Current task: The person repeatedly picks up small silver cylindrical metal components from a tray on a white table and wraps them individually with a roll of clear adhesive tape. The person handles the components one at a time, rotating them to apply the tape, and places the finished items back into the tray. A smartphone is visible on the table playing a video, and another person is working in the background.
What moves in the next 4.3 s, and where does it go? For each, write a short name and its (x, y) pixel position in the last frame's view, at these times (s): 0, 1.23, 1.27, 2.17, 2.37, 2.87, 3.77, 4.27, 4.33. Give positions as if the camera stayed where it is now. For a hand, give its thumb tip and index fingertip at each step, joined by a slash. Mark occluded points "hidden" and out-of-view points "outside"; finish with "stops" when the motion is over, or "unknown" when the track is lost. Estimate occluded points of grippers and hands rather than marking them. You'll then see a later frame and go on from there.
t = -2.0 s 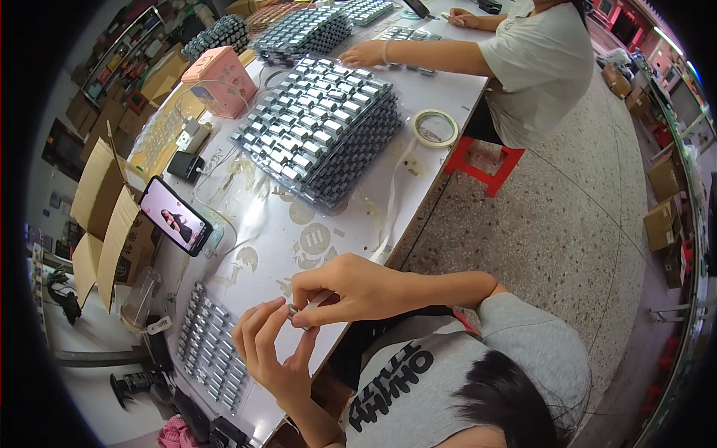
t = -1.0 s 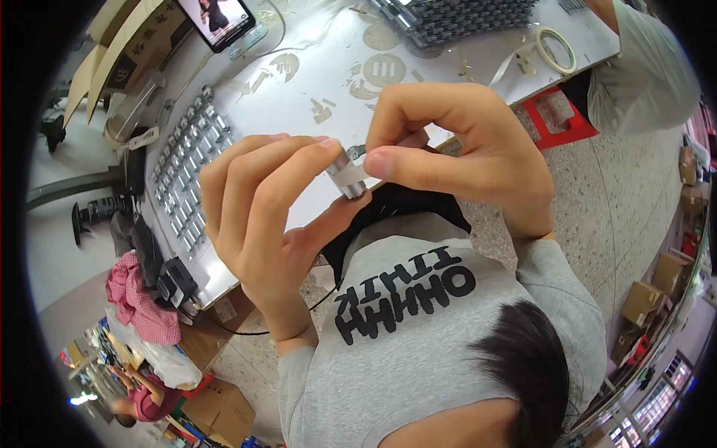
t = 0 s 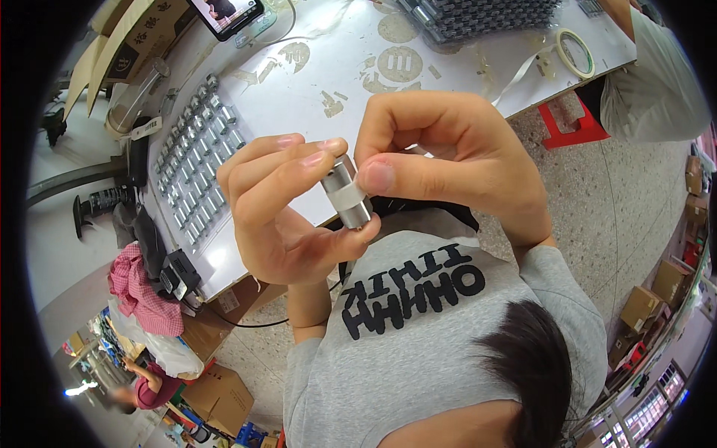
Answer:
small silver cylindrical motor: (346, 195) (309, 224) (309, 226) (375, 165) (356, 134) (343, 133) hidden hidden hidden
strip of translucent adhesive tape: (361, 186) (339, 238) (338, 242) hidden hidden hidden (386, 178) hidden hidden
left hand: (395, 217)/(308, 156) (337, 278)/(260, 190) (337, 278)/(261, 187) (374, 214)/(328, 133) (342, 194)/(323, 147) (345, 161)/(333, 128) (232, 48)/(228, 40) (204, 18)/(201, 16) (196, 11)/(194, 8)
right hand: (369, 184)/(369, 188) (363, 221)/(372, 213) (366, 229)/(374, 220) (409, 161)/(410, 156) (398, 125)/(389, 123) (376, 142)/(361, 139) (390, 183)/(394, 175) (463, 150)/(464, 143) (461, 148)/(461, 142)

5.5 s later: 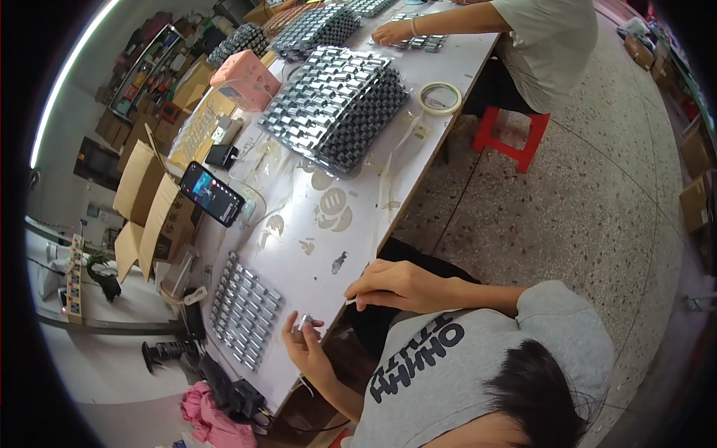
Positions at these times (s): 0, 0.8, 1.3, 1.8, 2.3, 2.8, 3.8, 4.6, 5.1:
small silver cylindrical motor: (301, 326) (287, 372) (258, 362) (254, 349) (261, 346) (229, 338) hidden hidden hidden
strip of translucent adhesive tape: (351, 300) (373, 282) (365, 258) (357, 238) (356, 232) (351, 239) (345, 241) hidden hidden
left hand: (307, 323)/(301, 313) (290, 372)/(284, 366) (261, 366)/(254, 361) (251, 359)/(250, 349) (264, 350)/(256, 348) (227, 337)/(224, 336) (238, 326)/(230, 322) (239, 324)/(231, 325) (241, 325)/(235, 320)
right hand: (366, 303)/(352, 292) (374, 283)/(372, 284) (366, 258)/(364, 259) (359, 238)/(357, 240) (358, 233)/(358, 235) (352, 234)/(352, 237) (348, 241)/(348, 243) (338, 258)/(340, 260) (340, 259)/(342, 259)

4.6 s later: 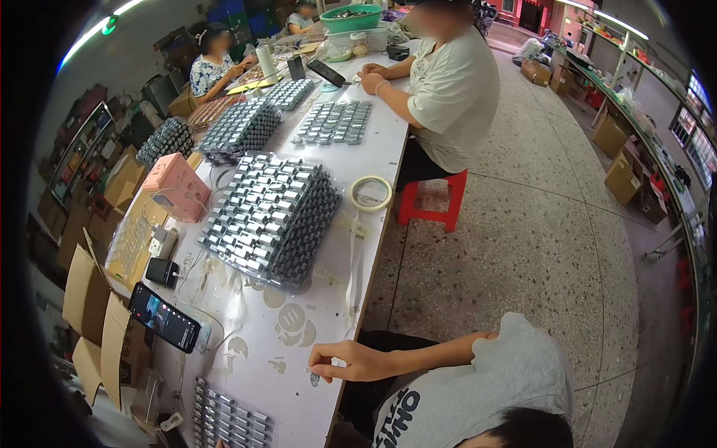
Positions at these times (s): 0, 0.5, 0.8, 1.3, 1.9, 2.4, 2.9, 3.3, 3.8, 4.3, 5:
left hand: (230, 447)/outside (231, 447)/(223, 443) outside/(221, 444) (226, 447)/(221, 444) (230, 445)/(221, 441) outside outside outside unknown
right hand: (318, 372)/(319, 372) (320, 373)/(320, 372) (321, 370)/(321, 368) (308, 353)/(308, 354) (304, 363)/(301, 363) (307, 370)/(304, 367) (303, 357)/(302, 356) (308, 347)/(308, 347) (304, 341)/(304, 341) (297, 350)/(299, 348) (300, 367)/(297, 362)

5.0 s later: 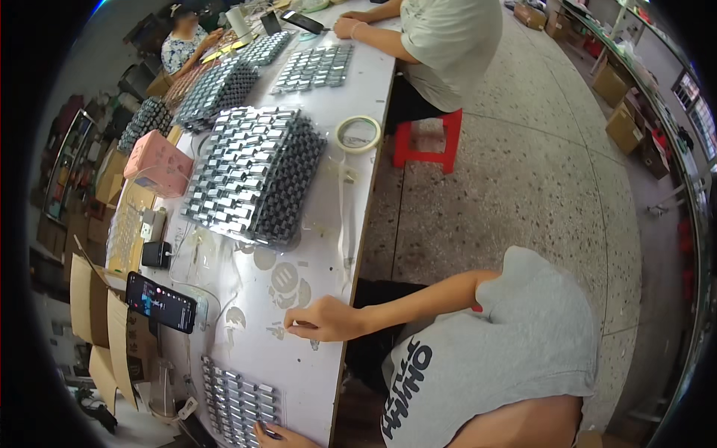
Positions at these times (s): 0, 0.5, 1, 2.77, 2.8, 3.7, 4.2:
small silver cylindrical motor: hidden hidden hidden outside outside (294, 379) (275, 363)
left hand: (266, 423)/(255, 423) (269, 427)/(257, 426) (273, 426)/(260, 426) (234, 447)/outside outside (283, 385)/(270, 367) (269, 363)/(263, 354)
right hand: (298, 333)/(294, 328) (296, 331)/(296, 326) (298, 327)/(298, 323) (310, 326)/(309, 326) (310, 328)/(309, 328) (299, 369)/(290, 373) (276, 348)/(279, 351)

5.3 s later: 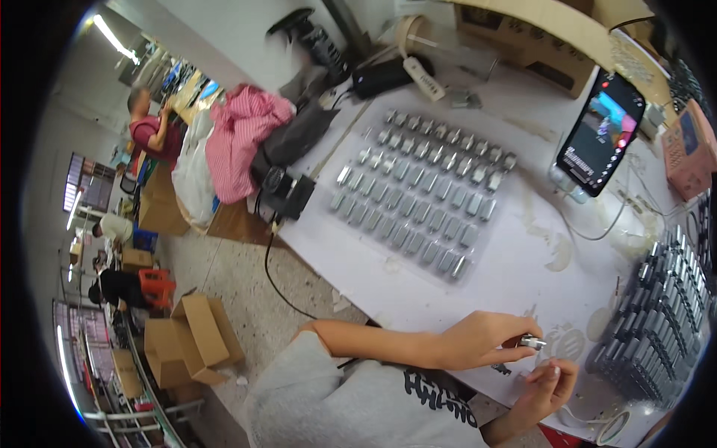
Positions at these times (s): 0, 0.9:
small silver cylindrical motor: (531, 342) (369, 126)
left hand: (527, 352)/(534, 335) (368, 132)/(367, 120)
right hand: (557, 366)/(552, 363) (577, 350)/(573, 343)

